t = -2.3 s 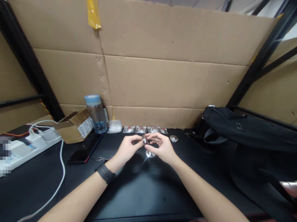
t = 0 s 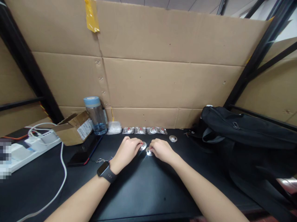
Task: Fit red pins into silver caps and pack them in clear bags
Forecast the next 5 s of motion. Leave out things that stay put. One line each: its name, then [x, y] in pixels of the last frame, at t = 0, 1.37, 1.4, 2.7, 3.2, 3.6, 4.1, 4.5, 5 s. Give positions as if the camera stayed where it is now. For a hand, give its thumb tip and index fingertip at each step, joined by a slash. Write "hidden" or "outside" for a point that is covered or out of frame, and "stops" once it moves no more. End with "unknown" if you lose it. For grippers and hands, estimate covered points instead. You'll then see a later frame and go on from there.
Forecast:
silver cap with red pin: [149, 151] [145, 142] [145, 142] [156, 134] [161, 139] [161, 144] [160, 148] [155, 150] [152, 145]
silver cap: [143, 146] [144, 142] [144, 142] [154, 134] [159, 139] [159, 145] [159, 149] [154, 150] [151, 145]
small clear bag: hidden hidden hidden [128, 128] [154, 146] [152, 144] [149, 144] [148, 144] [150, 147]
left hand: [142, 144]/[143, 146] [144, 141]/[144, 142] [144, 141]/[144, 142] [129, 135]/[130, 135] [153, 159]/[157, 154] [151, 158]/[155, 158] [150, 158]/[156, 156] [149, 159]/[156, 158] [148, 159]/[156, 159]
right hand: [152, 149]/[151, 151] [146, 142]/[145, 136] [146, 143]/[145, 136] [154, 139]/[155, 129] [160, 146]/[160, 138] [161, 151]/[160, 145] [158, 153]/[160, 150] [158, 153]/[156, 151] [153, 147]/[155, 142]

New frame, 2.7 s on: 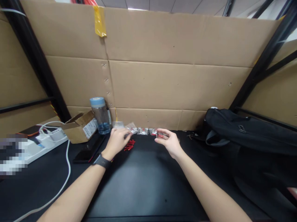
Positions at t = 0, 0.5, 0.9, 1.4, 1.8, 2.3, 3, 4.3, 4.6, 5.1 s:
silver cap with red pin: [158, 135] [163, 140] [163, 146] [162, 149] [157, 151] [154, 146] [151, 145] [152, 148] [151, 147] [164, 131]
silver cap: [156, 135] [162, 141] [161, 146] [161, 150] [156, 151] [153, 146] [150, 145] [151, 148] [151, 148] [163, 131]
small clear bag: [130, 128] [156, 147] [154, 145] [151, 145] [151, 145] [152, 148] [152, 147] [151, 148] [150, 147] [162, 131]
left hand: [131, 135]/[132, 136] [154, 160]/[159, 155] [153, 159]/[157, 159] [151, 159]/[158, 158] [151, 160]/[158, 159] [150, 160]/[158, 161] [147, 149]/[147, 149] [146, 149]/[150, 148] [144, 148]/[147, 140] [141, 145]/[145, 138]
right hand: [156, 140]/[157, 130] [162, 148]/[162, 139] [163, 152]/[162, 146] [160, 155]/[162, 152] [160, 154]/[157, 152] [155, 148]/[157, 143] [156, 150]/[155, 148] [155, 145]/[153, 147] [152, 152]/[151, 145] [166, 135]/[167, 129]

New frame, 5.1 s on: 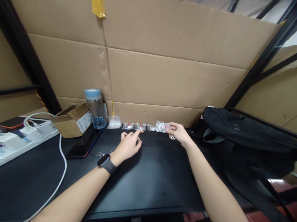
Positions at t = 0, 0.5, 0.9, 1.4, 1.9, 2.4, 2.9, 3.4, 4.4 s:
silver cap with red pin: [162, 127] [151, 126] hidden hidden hidden hidden hidden hidden hidden
silver cap: [162, 127] [150, 126] hidden hidden hidden hidden hidden hidden hidden
small clear bag: [161, 127] [150, 126] [153, 127] stops
silver cap: hidden hidden hidden [172, 136] [172, 136] [168, 132] [146, 138] [146, 138] [148, 148]
red pin: hidden hidden hidden [131, 139] [138, 137] [141, 137] [144, 138] [144, 138] [148, 146]
left hand: [140, 141]/[144, 134] [125, 135]/[129, 135] [129, 137]/[133, 135] [131, 138]/[132, 138] [136, 137]/[136, 137] [141, 138]/[142, 137] [145, 138]/[145, 139] [144, 138]/[145, 139] [148, 147]/[149, 145]
right hand: [165, 131]/[165, 126] [151, 128]/[150, 124] [157, 131]/[156, 127] [173, 140]/[169, 133] [174, 140]/[170, 134] [169, 137]/[166, 131] [146, 143]/[147, 134] [146, 144]/[146, 136] [150, 141]/[150, 144]

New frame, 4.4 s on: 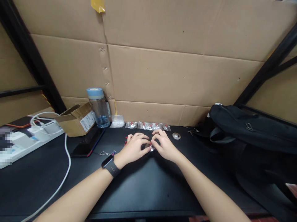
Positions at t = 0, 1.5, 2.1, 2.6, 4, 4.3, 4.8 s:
silver cap: [176, 136] [176, 136] [160, 132] [149, 136] [149, 143] [147, 147] [144, 150]
red pin: hidden [134, 138] [144, 135] [147, 137] [150, 142] [146, 145] [146, 142]
left hand: [151, 147]/[152, 145] [133, 137]/[134, 139] [144, 136]/[144, 136] [148, 138]/[148, 138] [150, 145]/[153, 141] [148, 141]/[147, 144] [144, 146]/[144, 149]
right hand: [153, 141]/[152, 143] [178, 139]/[174, 134] [160, 137]/[159, 130] [150, 144]/[151, 134] [152, 140]/[153, 143] [153, 143]/[152, 144] [154, 153]/[150, 153]

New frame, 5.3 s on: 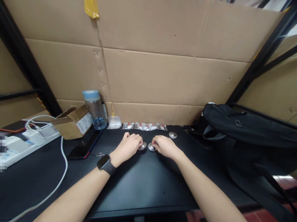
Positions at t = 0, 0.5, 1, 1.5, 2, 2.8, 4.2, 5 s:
silver cap: [152, 147] [147, 136] [146, 138] [148, 139] [150, 137] [162, 129] [155, 143] [153, 142]
red pin: [148, 144] [148, 136] hidden hidden hidden hidden hidden hidden
silver cap: [142, 146] [144, 135] [145, 138] [148, 139] [149, 137] [161, 128] [154, 144] [152, 142]
left hand: [141, 142]/[140, 147] [141, 135]/[141, 137] [144, 138]/[144, 139] [145, 142]/[146, 143] [115, 130]/[118, 128] [152, 150]/[151, 143] [150, 158]/[156, 152] [147, 157]/[154, 151]
right hand: [156, 144]/[153, 146] [148, 137]/[149, 137] [147, 138]/[145, 132] [147, 146]/[147, 136] [149, 144]/[150, 137] [159, 134]/[160, 128] [155, 148]/[152, 141] [153, 145]/[150, 144]

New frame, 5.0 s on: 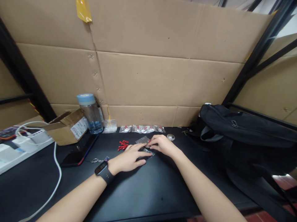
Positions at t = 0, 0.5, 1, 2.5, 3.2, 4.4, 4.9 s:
silver cap: [150, 145] [153, 144] [162, 144] [168, 146] [155, 149] [147, 145] [144, 142]
silver cap: [149, 146] [151, 145] [161, 145] [167, 146] [154, 150] [146, 145] [143, 142]
left hand: [145, 161]/[152, 155] [144, 162]/[152, 156] [145, 162]/[152, 156] [144, 159]/[148, 155] [145, 161]/[150, 154] [145, 165]/[152, 158] [135, 150]/[144, 144]
right hand: [151, 148]/[147, 147] [154, 150]/[148, 141] [162, 148]/[157, 146] [172, 151]/[167, 148] [154, 155]/[153, 152] [150, 144]/[150, 139] [152, 143]/[149, 139]

